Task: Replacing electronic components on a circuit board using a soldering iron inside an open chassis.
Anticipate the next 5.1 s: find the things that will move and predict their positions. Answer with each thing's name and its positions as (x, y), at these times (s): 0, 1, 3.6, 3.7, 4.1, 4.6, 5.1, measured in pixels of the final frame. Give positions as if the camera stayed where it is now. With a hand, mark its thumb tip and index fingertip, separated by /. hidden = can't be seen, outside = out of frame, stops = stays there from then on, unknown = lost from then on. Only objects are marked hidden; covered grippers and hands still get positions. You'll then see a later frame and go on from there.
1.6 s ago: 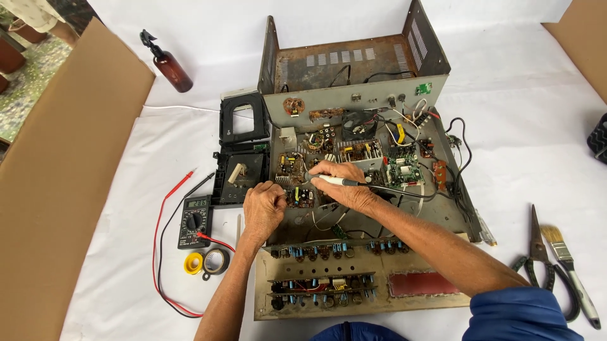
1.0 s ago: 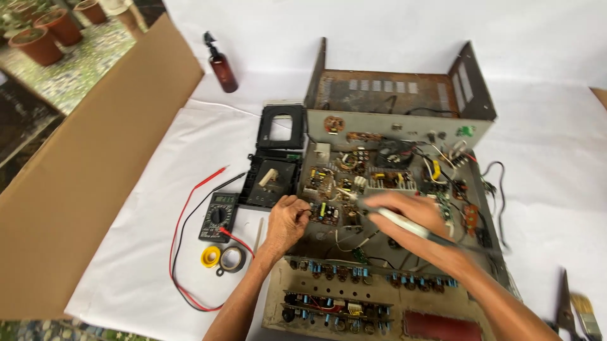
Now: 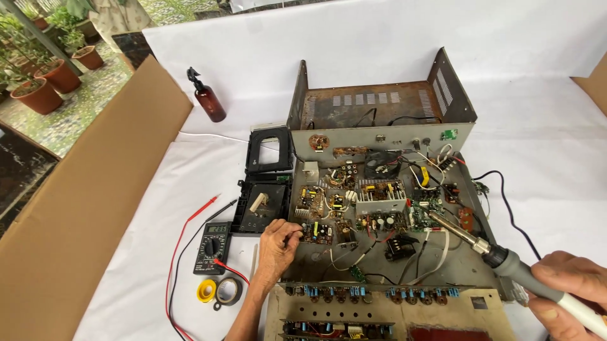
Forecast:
grey and white soldering iron: (526, 278) (540, 276) (596, 245) (591, 244) (562, 239) (550, 238) (540, 237)
left hand: (297, 230)/(301, 229) (319, 255)/(329, 224) (228, 305)/(230, 284) (228, 306)/(232, 289) unknown
right hand: (536, 297)/(535, 266) (522, 282)/(544, 251) outside/(604, 237) outside/(600, 236) (583, 241)/(573, 232) (569, 240)/(560, 231) (569, 237)/(550, 230)

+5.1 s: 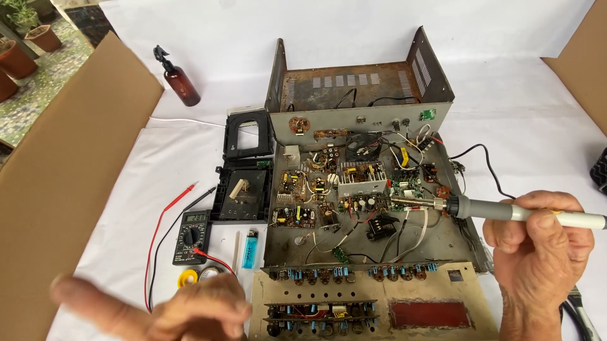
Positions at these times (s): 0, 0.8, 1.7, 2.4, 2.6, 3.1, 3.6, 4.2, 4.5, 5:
grey and white soldering iron: (512, 212) (471, 210) (442, 218) (448, 216) (449, 215) (451, 213) (453, 215) (455, 217) (455, 216) (443, 217)
thin solder wire: hidden hidden hidden hidden (289, 194) (270, 190) (291, 183) hidden hidden hidden
left hand: (213, 328)/(189, 289) (298, 195)/(298, 184) (276, 215)/(278, 214) (282, 215)/(286, 214) (272, 196)/(279, 198) (252, 195)/(253, 193) (279, 192)/(281, 182) stops
right hand: (539, 212)/(521, 206) (492, 212)/(478, 204) (457, 215)/(447, 207) (463, 213)/(453, 205) (463, 212)/(453, 205) (466, 211)/(456, 204) (471, 215)/(461, 206) (473, 215)/(463, 207) (472, 215)/(461, 207) (458, 218)/(448, 209)

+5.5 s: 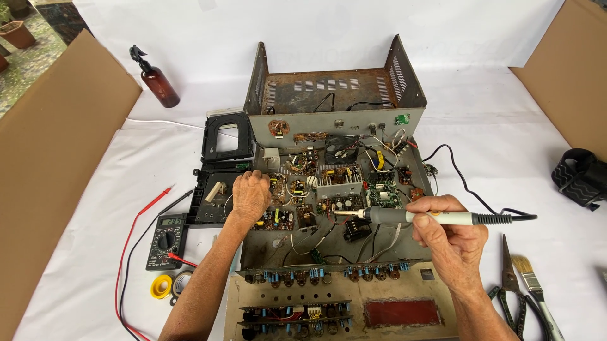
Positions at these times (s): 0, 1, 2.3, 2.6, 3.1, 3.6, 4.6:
grey and white soldering iron: (408, 217) (293, 184) (277, 166) (280, 173) (280, 178) stops
left hand: (266, 193)/(263, 184) (264, 192)/(262, 187) (259, 190)/(258, 190) (258, 190)/(258, 192) (257, 190)/(256, 192) (255, 192)/(255, 191) (243, 197)/(246, 196)
right hand: (421, 217)/(412, 209) (287, 187)/(286, 183) (266, 172)/(275, 171) (267, 177)/(275, 173) (270, 180)/(275, 178) stops

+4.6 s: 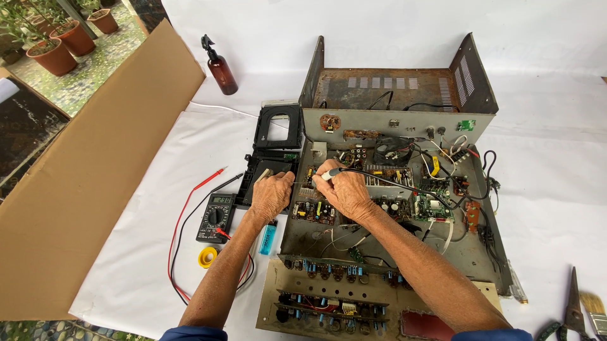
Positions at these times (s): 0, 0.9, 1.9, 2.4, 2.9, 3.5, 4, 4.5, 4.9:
grey and white soldering iron: (324, 176) (332, 171) (334, 170) (330, 176) (329, 178) (326, 182) (327, 180) (329, 193) (329, 195)
left hand: (287, 187)/(289, 186) (290, 185)/(293, 184) (299, 190)/(302, 193) (298, 191)/(302, 195) (298, 193)/(301, 197) stops
right hand: (315, 178)/(320, 176) (324, 172)/(326, 172) (326, 170)/(329, 170) (320, 173)/(326, 175) (308, 179)/(326, 177) (310, 178)/(328, 186) (314, 182)/(324, 183) (310, 182)/(326, 190) (310, 184)/(327, 191)

